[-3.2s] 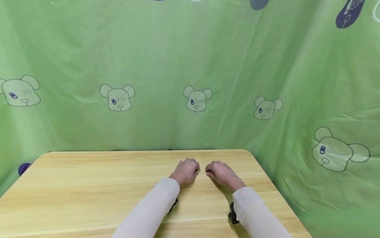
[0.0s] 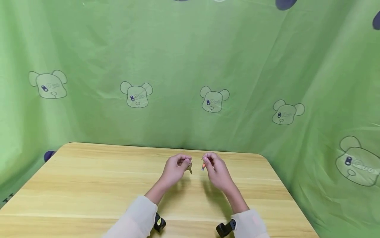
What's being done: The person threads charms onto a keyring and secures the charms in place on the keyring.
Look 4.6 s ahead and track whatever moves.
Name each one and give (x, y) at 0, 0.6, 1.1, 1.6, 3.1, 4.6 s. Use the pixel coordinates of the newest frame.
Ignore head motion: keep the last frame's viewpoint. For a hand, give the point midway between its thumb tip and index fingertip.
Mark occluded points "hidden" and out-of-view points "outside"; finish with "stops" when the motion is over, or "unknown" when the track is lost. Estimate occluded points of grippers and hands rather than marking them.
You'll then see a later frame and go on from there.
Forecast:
metal keyring with key: (190, 167) (187, 168) stops
small orange and blue charm: (204, 166) (197, 167) (194, 169) (194, 170) (192, 171) (189, 174)
left hand: (200, 159) (196, 161) (192, 159) (194, 160) (196, 160) (194, 157)
right hand: (212, 158) (205, 158) (203, 160) (202, 160) (200, 161) (197, 163)

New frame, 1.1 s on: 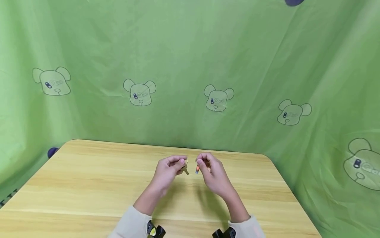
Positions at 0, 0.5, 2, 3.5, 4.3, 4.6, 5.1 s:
small orange and blue charm: (197, 169) (197, 170) (195, 171) (193, 174) stops
right hand: (206, 160) (206, 160) (204, 162) (201, 163) stops

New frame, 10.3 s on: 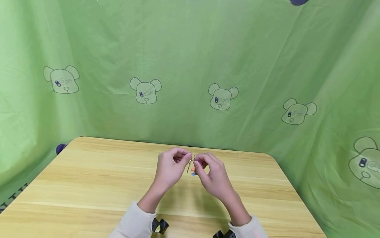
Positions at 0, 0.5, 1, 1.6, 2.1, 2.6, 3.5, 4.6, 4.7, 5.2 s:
metal keyring with key: (190, 163) (191, 163) (192, 164) (191, 163) (190, 164) (191, 164) (190, 163) (182, 178) (182, 181) (179, 196)
small orange and blue charm: (194, 171) (195, 171) (195, 171) (195, 171) (195, 170) (195, 170) (194, 171) (193, 188) (193, 193) (192, 207)
left hand: (200, 154) (201, 157) (201, 156) (202, 155) (202, 157) (201, 155) (199, 155) (192, 172) (190, 177) (189, 190)
right hand: (204, 162) (205, 161) (205, 160) (206, 161) (206, 160) (206, 161) (205, 161) (198, 180) (198, 184) (198, 199)

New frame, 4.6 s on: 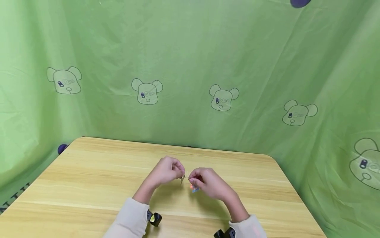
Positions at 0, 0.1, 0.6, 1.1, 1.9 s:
metal keyring with key: (183, 178) (183, 181) (180, 197) (177, 199) (178, 199)
small orange and blue charm: (194, 188) (193, 193) (192, 207) stops
left hand: (192, 173) (190, 177) (189, 191) (188, 192) (187, 186)
right hand: (199, 180) (198, 184) (199, 199) (196, 199) (197, 192)

